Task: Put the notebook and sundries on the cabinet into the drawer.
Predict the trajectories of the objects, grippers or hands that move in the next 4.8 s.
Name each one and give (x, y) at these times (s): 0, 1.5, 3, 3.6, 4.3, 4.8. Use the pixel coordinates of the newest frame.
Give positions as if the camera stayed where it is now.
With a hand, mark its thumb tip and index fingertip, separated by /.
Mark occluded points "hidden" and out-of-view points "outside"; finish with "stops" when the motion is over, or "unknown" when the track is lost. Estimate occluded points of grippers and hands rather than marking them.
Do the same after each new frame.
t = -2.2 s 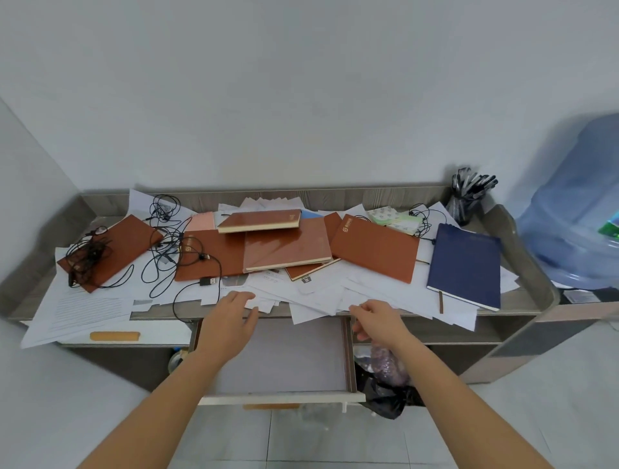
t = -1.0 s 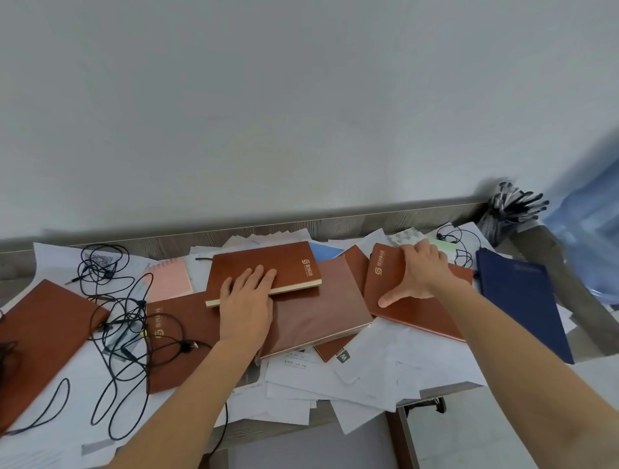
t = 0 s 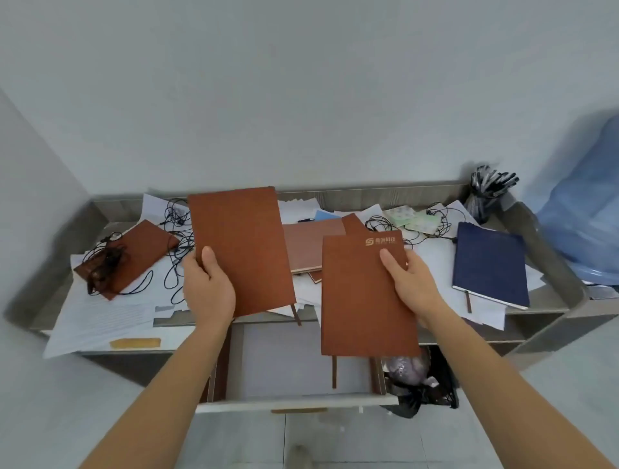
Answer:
brown leather notebook: (242, 251) (239, 389) (245, 361) stops
brown leather notebook: (368, 295) (335, 362) (329, 361) (311, 364) (313, 369) (313, 369)
black earphone cable with USB plug: (180, 261) (180, 261) (199, 279) (204, 284) (188, 267) (187, 275)
left hand: (203, 249)/(204, 251) (207, 366)/(216, 378) (185, 284)/(187, 290) (210, 302)/(212, 302) (208, 244)/(207, 246) (239, 286)/(243, 258)
right hand: (383, 249)/(382, 255) (353, 358)/(360, 325) (283, 359)/(290, 342) (312, 363)/(335, 345) (300, 270)/(303, 279) (313, 258)/(308, 257)

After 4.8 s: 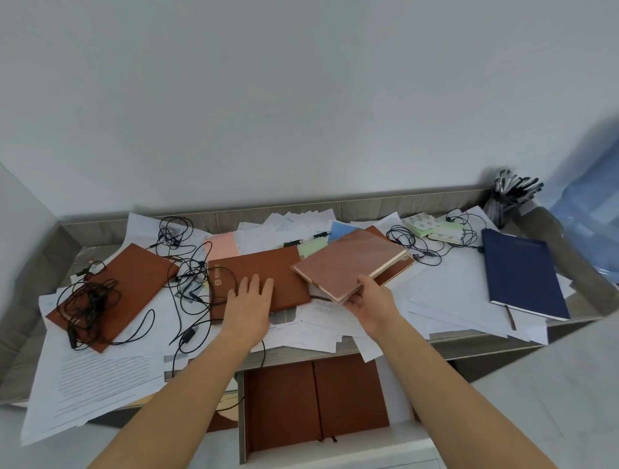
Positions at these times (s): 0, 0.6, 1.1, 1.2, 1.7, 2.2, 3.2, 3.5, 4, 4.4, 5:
glossy plastic-covered brown notebook: (349, 264) (384, 286) (381, 294) (384, 295) (389, 346) (373, 427) (361, 387) (351, 389) (346, 393) stops
brown leather notebook: (259, 281) (262, 262) (293, 244) (300, 242) (307, 380) (297, 443) (291, 400) stops
brown leather notebook: (387, 263) (387, 263) (387, 263) (387, 263) (387, 263) (387, 263) (387, 263) (387, 263) (387, 263) (387, 263) (390, 242)
left hand: (266, 314)/(267, 280) (272, 280)/(285, 253) (280, 264)/(286, 250) (281, 266)/(289, 245) (273, 356)/(268, 360) (269, 409)/(261, 418) (300, 413)/(296, 388) (300, 419)/(292, 402) (299, 364)/(298, 369) (312, 304)/(305, 284) (347, 237)/(334, 236)
right hand: (353, 280)/(345, 278) (407, 297)/(403, 289) (401, 307)/(402, 300) (404, 308)/(405, 299) (429, 354)/(430, 371) (399, 387)/(405, 413) (393, 386)/(389, 366) (377, 391)/(374, 375) (389, 362)/(394, 379) (410, 308)/(404, 307) (392, 267)/(385, 273)

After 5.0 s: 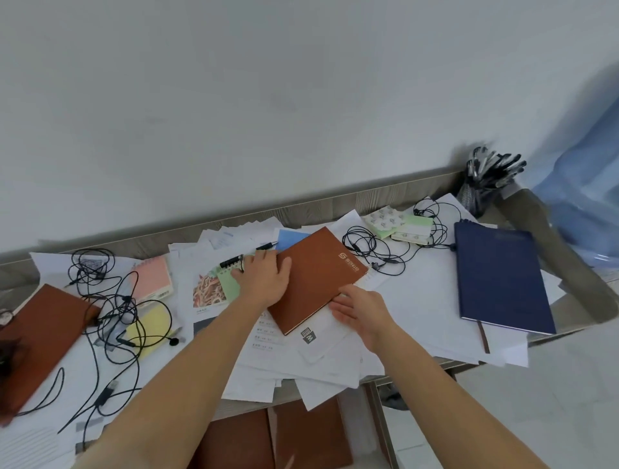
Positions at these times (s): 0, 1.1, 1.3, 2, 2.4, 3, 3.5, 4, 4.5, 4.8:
brown leather notebook: (311, 279) (155, 313) (141, 322) (148, 313) (167, 298) (282, 348) (359, 433) (378, 467) (342, 434) (327, 419)
brown leather notebook: (34, 346) (34, 346) (32, 337) outside outside (186, 410) outside (249, 457) (236, 454) (234, 455)
left hand: (286, 255)/(277, 251) (60, 343)/(53, 322) (70, 359)/(51, 331) outside outside (119, 385)/(144, 381) outside (208, 435)/(198, 440) outside/(248, 445) outside/(247, 447)
right hand: (339, 289)/(333, 294) (164, 304)/(168, 292) (147, 311)/(149, 298) (144, 307)/(149, 293) (155, 303)/(167, 286) (278, 362)/(282, 339) (388, 447)/(375, 432) outside (351, 416)/(346, 422) (336, 419)/(338, 393)

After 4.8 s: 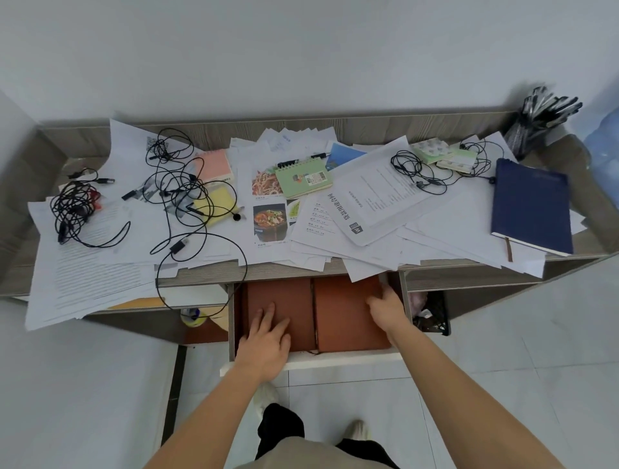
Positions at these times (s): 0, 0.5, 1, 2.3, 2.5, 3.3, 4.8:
brown leather notebook: (280, 315) (275, 318) (291, 337) (291, 337) (291, 337) (291, 337) hidden
navy blue notebook: (531, 206) (531, 206) (531, 206) (518, 212) (516, 200) (343, 315) (275, 313)
left hand: (288, 333)/(288, 315) (282, 336)/(282, 318) (322, 271)/(316, 260) (498, 196)/(494, 201) (489, 194)/(492, 201) (263, 350)/(242, 334) (245, 266)/(250, 268)
right hand: (369, 301)/(370, 286) (356, 311)/(365, 295) (403, 272)/(397, 262) (567, 215)/(549, 225) (572, 208)/(558, 209) (402, 311)/(385, 312) (317, 267)/(312, 264)

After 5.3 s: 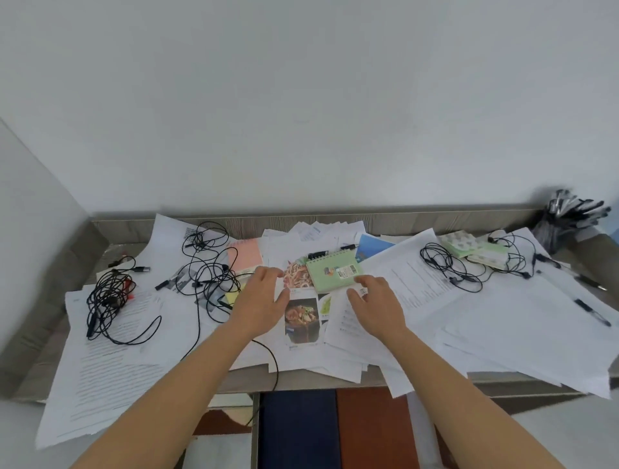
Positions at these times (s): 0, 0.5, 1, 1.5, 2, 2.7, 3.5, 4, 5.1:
pink spiral notepad: (244, 254) (246, 249) (257, 244) (274, 240) (328, 367) (291, 443) stops
green spiral notepad: (335, 271) (332, 269) (339, 266) (374, 285) (399, 411) (395, 425) (370, 439) stops
black earphone cable with USB plug: (219, 300) (219, 300) (219, 300) (219, 300) (219, 300) (219, 300) (219, 300) (219, 300) (229, 276)
left hand: (287, 288)/(282, 272) (273, 257)/(243, 250) (252, 246)/(249, 237) (247, 248)/(251, 225) (314, 371)/(323, 359) (288, 443)/(300, 414) (304, 403)/(305, 398) (261, 329)/(262, 317) (248, 270)/(238, 271)
right hand: (350, 286)/(356, 275) (321, 272)/(356, 257) (344, 253)/(351, 251) (387, 278)/(392, 274) (423, 405)/(420, 392) (418, 426)/(414, 403) (383, 397)/(376, 393) (361, 358)/(355, 352) (353, 306)/(349, 306)

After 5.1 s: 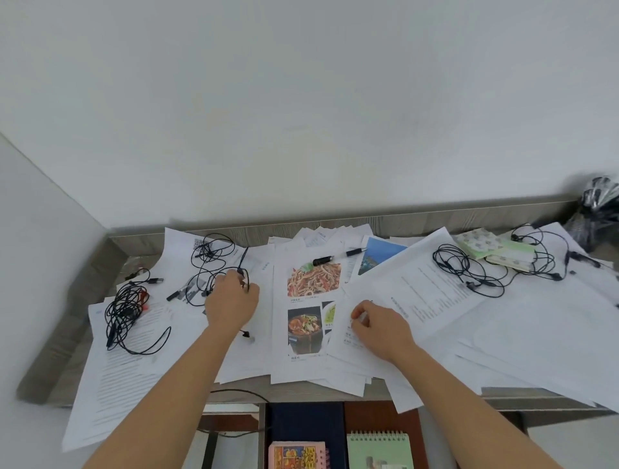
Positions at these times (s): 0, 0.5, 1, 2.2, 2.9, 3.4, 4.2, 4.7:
yellow sticky note pad: hidden (316, 313) (336, 298) (337, 282) (297, 438) (299, 427) (297, 411) hidden
pill blister pack: (478, 242) (478, 242) (478, 242) (472, 255) (393, 460) (368, 412) (363, 419) (379, 442)
black earphone cable with USB plug: (230, 290) (283, 287) (273, 335) stops
left hand: (249, 283)/(240, 284) (305, 299)/(290, 281) (338, 308)/(321, 296) (305, 273)/(317, 254) (285, 436)/(281, 417) (300, 456)/(295, 423) outside/(303, 450) (385, 392)/(385, 379)
right hand: (357, 317)/(353, 317) (365, 318)/(361, 311) (464, 281)/(467, 267) (482, 251)/(498, 230) (409, 453)/(410, 427) (387, 430)/(382, 398) (377, 450)/(369, 424) (475, 403)/(469, 395)

